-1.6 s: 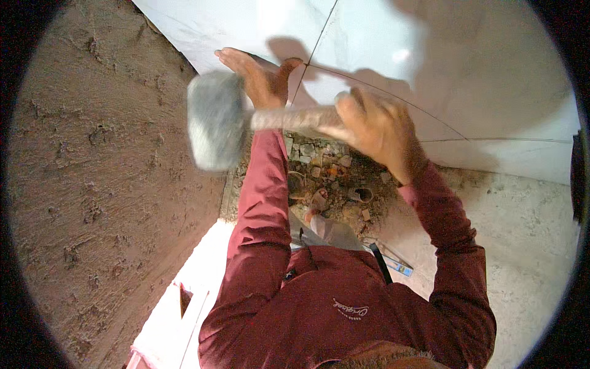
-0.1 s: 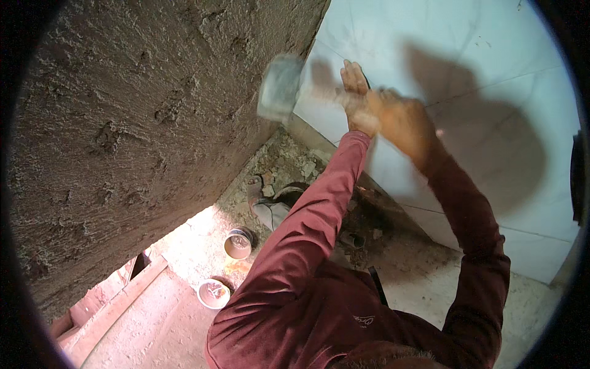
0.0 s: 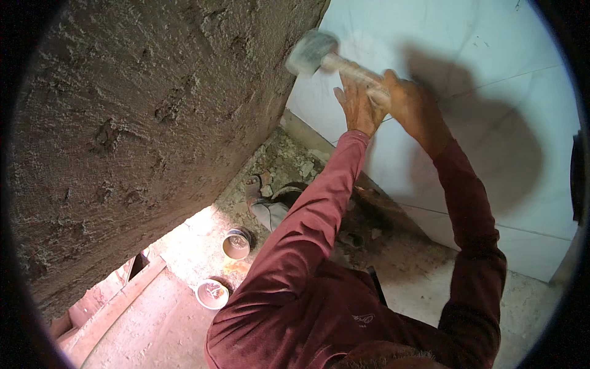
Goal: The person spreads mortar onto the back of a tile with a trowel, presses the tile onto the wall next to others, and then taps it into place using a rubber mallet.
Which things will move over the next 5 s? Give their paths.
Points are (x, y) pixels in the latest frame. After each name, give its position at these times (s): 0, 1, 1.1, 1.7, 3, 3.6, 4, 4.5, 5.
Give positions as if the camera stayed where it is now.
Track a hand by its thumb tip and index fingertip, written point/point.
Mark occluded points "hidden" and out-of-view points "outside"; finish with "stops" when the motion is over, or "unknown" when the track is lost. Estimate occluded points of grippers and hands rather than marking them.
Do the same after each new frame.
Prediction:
rubber mallet with wooden handle: (329, 62) (414, 88) (417, 80) (323, 71) (387, 94) (489, 76) (525, 59) hidden hidden
left hand: (381, 92)/(357, 66) (370, 69)/(330, 42) (375, 72)/(339, 43) (379, 81)/(343, 53) (359, 86)/(340, 68) (413, 78)/(382, 34) (477, 70)/(426, 4) unknown
right hand: (368, 104)/(386, 95) (409, 140)/(406, 141) (412, 132)/(411, 131) (375, 117)/(384, 107) (434, 145)/(453, 139) (513, 140)/(531, 147) (540, 130)/(551, 137) (560, 128)/(565, 134) unknown

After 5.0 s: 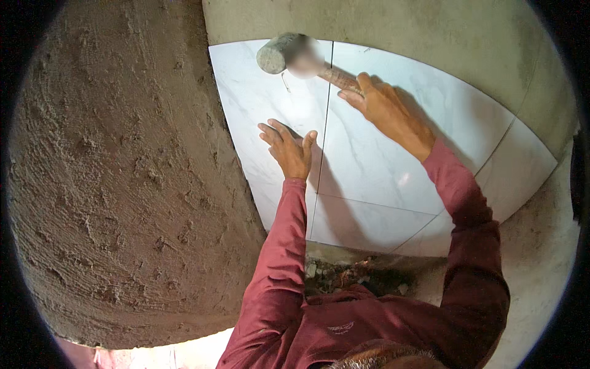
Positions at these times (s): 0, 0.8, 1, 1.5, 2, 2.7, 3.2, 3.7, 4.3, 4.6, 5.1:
rubber mallet with wooden handle: (302, 63) (231, 79) (206, 105) (192, 95) (294, 77) (248, 97) (237, 95) (201, 135) (279, 94) (329, 87) (308, 236)
left hand: (314, 132)/(269, 122) (305, 120)/(265, 103) (305, 124)/(267, 104) (307, 125)/(267, 104) (305, 120)/(266, 103) (304, 123)/(269, 102) (308, 120)/(268, 101) (300, 121)/(268, 102) (306, 117)/(276, 108) (307, 118)/(263, 98) (321, 186)/(297, 182)
right hand: (345, 97)/(365, 88) (283, 101)/(299, 86) (270, 104)/(285, 87) (258, 105)/(278, 86) (339, 113)/(356, 99) (323, 111)/(342, 96) (288, 103)/(302, 86) (275, 120)/(288, 103) (340, 117)/(362, 105) (346, 102)/(362, 92) (359, 219)/(364, 206)

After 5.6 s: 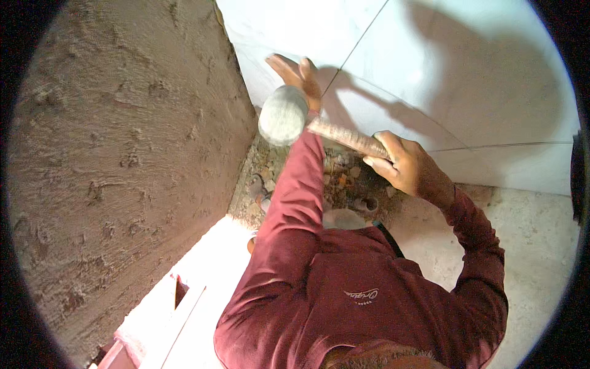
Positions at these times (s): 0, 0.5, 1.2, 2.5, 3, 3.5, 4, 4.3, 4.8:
rubber mallet with wooden handle: (310, 125) (264, 88) (259, 57) (229, 108) (358, 165) (357, 163) (340, 104) (251, 107) (248, 60)
left hand: (305, 59)/(271, 58) (278, 73)/(261, 63) (263, 54)/(258, 53) (267, 47)/(233, 57) (251, 45)/(241, 59) (286, 58)/(247, 49) (289, 53)/(247, 44) (297, 45)/(255, 38) (290, 58)/(260, 49)
right hand: (367, 166)/(378, 144) (322, 115)/(338, 104) (306, 86)/(323, 72) (285, 118)/(297, 93) (369, 191)/(372, 193) (361, 191)/(364, 192) (343, 140)/(349, 119) (301, 113)/(309, 91) (293, 77)/(310, 64)

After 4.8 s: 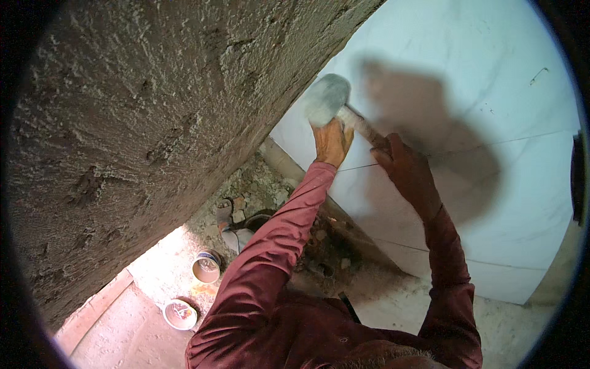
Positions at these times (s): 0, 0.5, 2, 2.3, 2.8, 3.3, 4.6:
rubber mallet with wooden handle: (342, 112) (291, 164) (359, 179) (382, 147) (507, 162) (523, 131) (487, 46)
left hand: (359, 126)/(338, 99) (361, 119)/(333, 91) (400, 135)/(374, 89) (398, 142)/(371, 93) (523, 122)/(536, 84) (496, 131)/(502, 101) (460, 109)/(447, 53)
right hand: (374, 154)/(390, 151) (355, 182)/(373, 169) (402, 211)/(427, 201) (413, 208)/(434, 200) (486, 222)/(493, 223) (516, 193)/(527, 200) (507, 125)/(519, 128)

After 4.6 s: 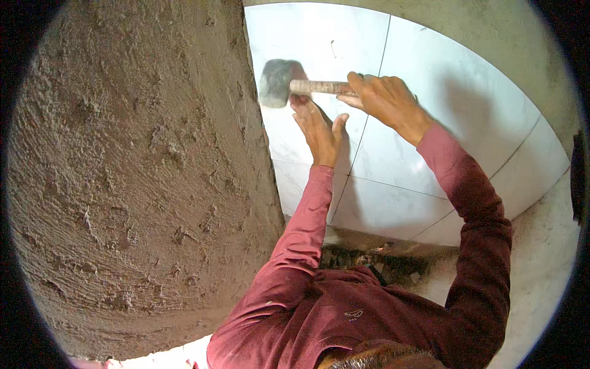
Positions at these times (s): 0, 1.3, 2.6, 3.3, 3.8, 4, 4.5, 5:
rubber mallet with wooden handle: (295, 87) (371, 262) hidden (282, 354) outside outside outside outside
trowel with yellow handle: hidden hidden (323, 294) (328, 260) (286, 62) (278, 81) (277, 185) (259, 152)
left hand: (343, 115)/(306, 97) (324, 316)/(313, 311) (353, 356)/(339, 360) (301, 355)/(295, 350) outside outside outside outside
right hand: (345, 103)/(359, 92) (395, 273)/(400, 271) (334, 311)/(334, 303) (331, 271)/(337, 261) (276, 62)/(278, 70) (270, 93)/(279, 104) (275, 193)/(281, 193) (260, 170)/(266, 169)

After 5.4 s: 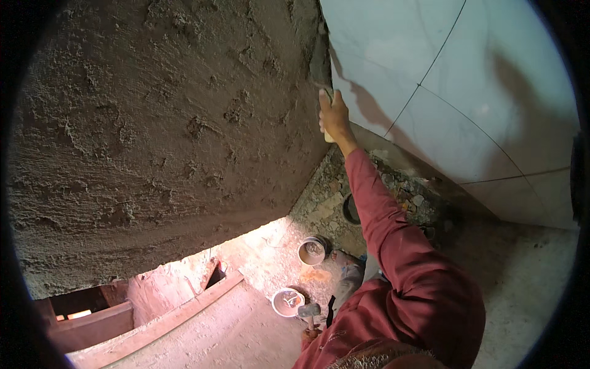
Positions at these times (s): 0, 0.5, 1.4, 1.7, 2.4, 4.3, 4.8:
rubber mallet with wooden handle: (310, 315) (310, 318) (307, 314) (311, 312) (304, 315) (302, 320) (309, 241)
trowel with yellow handle: (322, 83) (321, 25) (306, 15) (311, 37) outside (355, 187) (359, 194)
left hand: (318, 323)/(318, 320) (318, 326)/(318, 323) (315, 318)/(315, 316) (316, 310)/(316, 307) (318, 298)/(317, 296) (312, 330)/(309, 326) (327, 241)/(325, 237)
right hand: (319, 93)/(325, 94) (318, 46)/(332, 38) outside (312, 47)/(322, 54) outside (357, 196)/(360, 190) (349, 210)/(348, 207)

